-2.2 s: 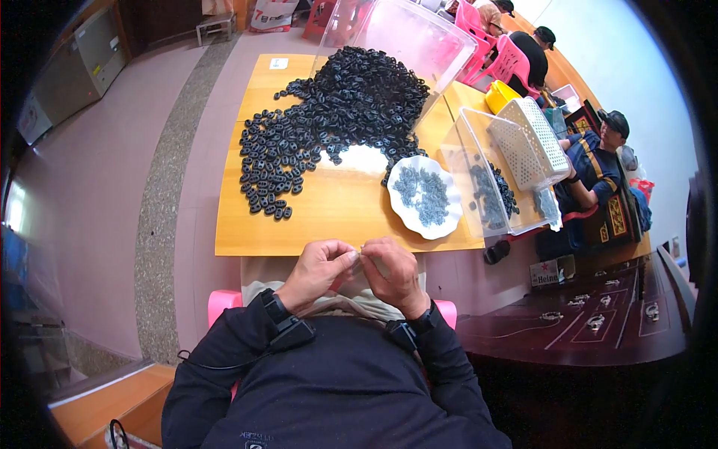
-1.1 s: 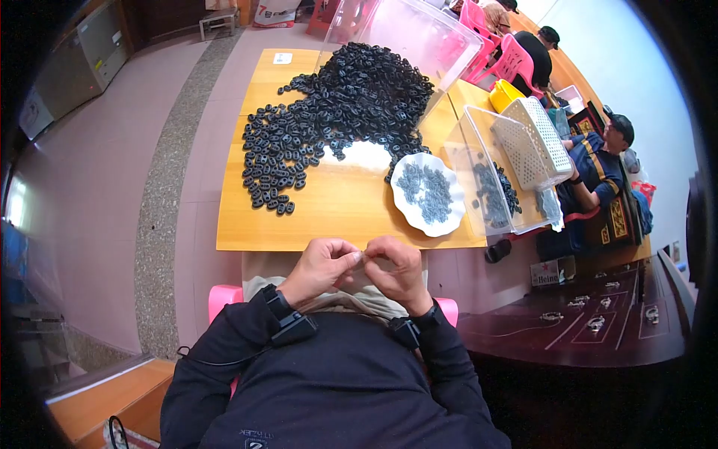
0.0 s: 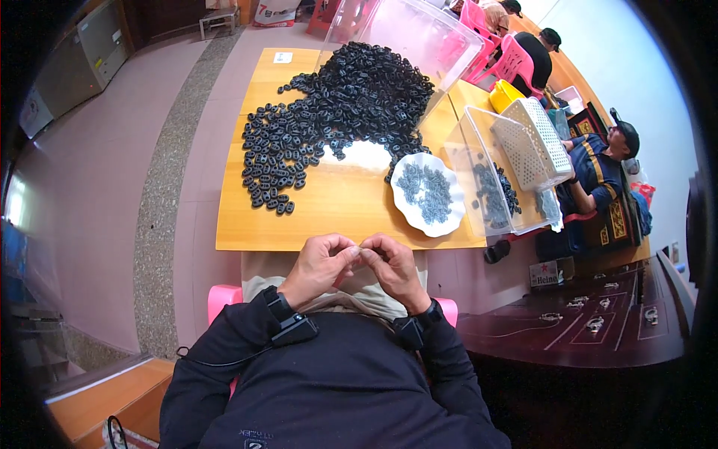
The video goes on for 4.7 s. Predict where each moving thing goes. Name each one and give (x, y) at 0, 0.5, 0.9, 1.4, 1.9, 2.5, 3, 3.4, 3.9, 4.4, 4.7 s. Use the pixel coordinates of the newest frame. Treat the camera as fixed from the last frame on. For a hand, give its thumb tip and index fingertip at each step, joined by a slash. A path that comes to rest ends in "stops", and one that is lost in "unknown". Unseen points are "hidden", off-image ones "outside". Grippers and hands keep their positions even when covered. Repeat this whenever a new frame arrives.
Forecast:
right hand: (364, 251)/(362, 251) (366, 249)/(368, 248) (366, 247)/(365, 250) (366, 252)/(362, 253) (371, 249)/(371, 256) (369, 266)/(364, 254) (363, 263)/(365, 254) (366, 256)/(367, 253) (367, 254)/(364, 247) (370, 262)/(370, 256) (371, 262)/(370, 258)

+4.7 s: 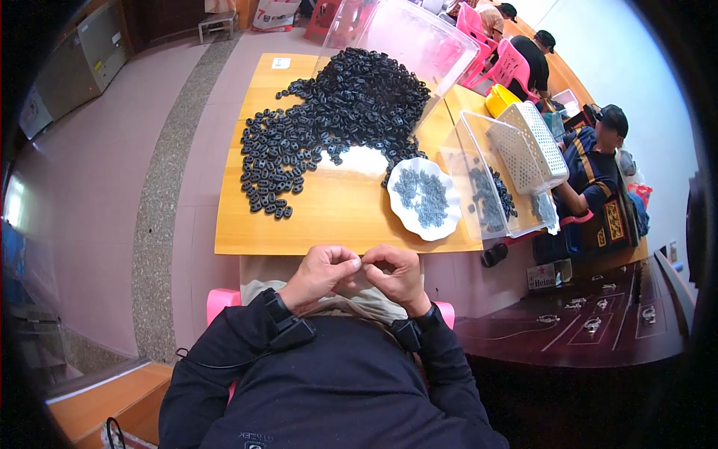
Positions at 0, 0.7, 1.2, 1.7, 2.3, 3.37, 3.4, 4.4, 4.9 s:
left hand: (357, 260)/(359, 265) (359, 257)/(363, 261) (353, 257)/(359, 251) (352, 256)/(354, 250) stops
right hand: (368, 265)/(367, 261) (377, 257)/(374, 252) (421, 210)/(421, 202) (421, 209)/(420, 207) (369, 254)/(369, 249) (366, 253)/(363, 252) stops

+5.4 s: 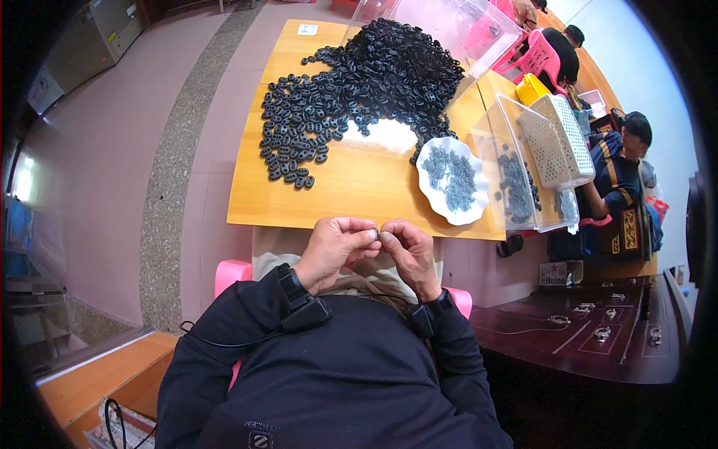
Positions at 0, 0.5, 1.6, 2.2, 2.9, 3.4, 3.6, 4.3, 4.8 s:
black oval plastic cord-lock shell: hidden hidden hidden hidden (339, 166) (365, 189) (377, 193) (380, 203) (374, 206)
small black plastic insert: (377, 235) (379, 232) (362, 207) (358, 203) (350, 198) (350, 200) (349, 200) (355, 205) (358, 206)
left hand: (372, 232)/(375, 227) (372, 230)/(375, 226) (355, 208)/(357, 202) (352, 204)/(353, 199) (344, 199)/(344, 193) (345, 201)/(346, 195) (345, 202)/(346, 197) (348, 205)/(351, 201) (351, 207)/(354, 201)
right hand: (384, 235)/(381, 236) (385, 233)/(381, 230) (374, 143)/(378, 136) (370, 145)/(372, 143) (341, 168)/(340, 162) (370, 195)/(375, 191) (382, 199)/(384, 193) (388, 205)/(384, 192) (381, 211)/(378, 203)

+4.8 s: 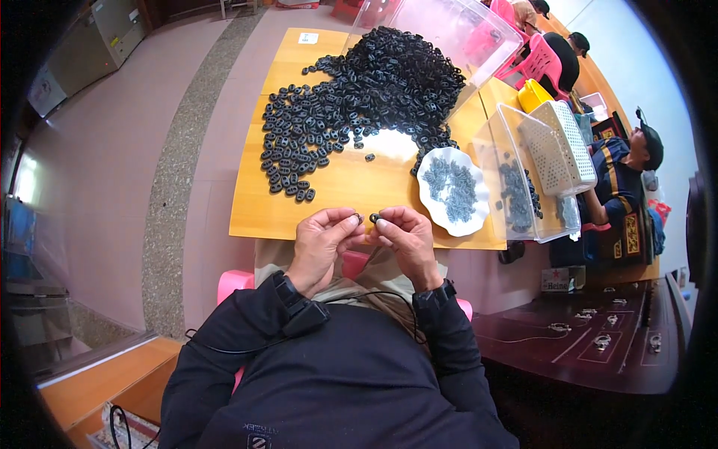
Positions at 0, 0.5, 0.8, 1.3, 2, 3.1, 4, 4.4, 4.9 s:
black oval plastic cord-lock shell: (375, 218) (371, 225) (370, 225) (373, 225) (376, 223) (373, 228) stops
left hand: (352, 219)/(354, 213) (351, 220)/(354, 215) (352, 220)/(354, 215) (354, 223)/(356, 218) (357, 225)/(361, 221) (361, 227)/(364, 225) (368, 233)/(369, 231) (370, 236)/(367, 237) (362, 226)/(369, 226)
right hand: (382, 222)/(379, 214) (372, 233)/(369, 219) (372, 232)/(371, 220) (371, 233)/(373, 219) (375, 232)/(377, 215) (374, 237)/(373, 221) (377, 243)/(378, 227) (377, 245)/(380, 232) (374, 240)/(376, 221)

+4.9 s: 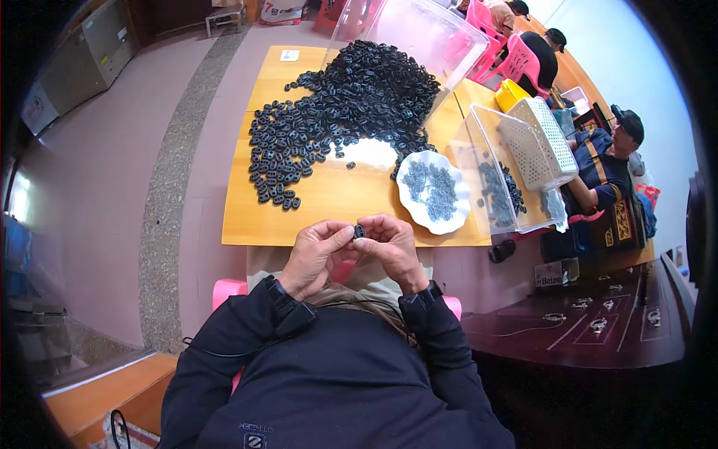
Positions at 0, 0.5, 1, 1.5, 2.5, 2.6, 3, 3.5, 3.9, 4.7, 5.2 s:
small black plastic insert: (351, 165) (351, 165) (351, 165) (351, 165) (351, 165) (351, 165) (349, 191) (347, 224) (348, 227) (349, 230) (357, 240)
left hand: (346, 228)/(353, 228) (346, 228)/(351, 227) (343, 235)/(346, 236) (352, 231)/(354, 229) (341, 223)/(339, 219) (342, 224)/(340, 220) (343, 225)/(341, 220) (339, 223)/(346, 225) (341, 225)/(348, 229) (342, 227)/(346, 225) (351, 240)/(357, 234)
right hand: (358, 242)/(359, 224) (354, 239)/(353, 221) (355, 245)/(356, 233) (529, 186)/(536, 174) (363, 174)/(364, 163) (363, 175)/(366, 163) (356, 176)/(362, 174) (356, 222)/(360, 229) (425, 193)/(428, 189) (428, 194)/(430, 195) (430, 199)/(431, 198)

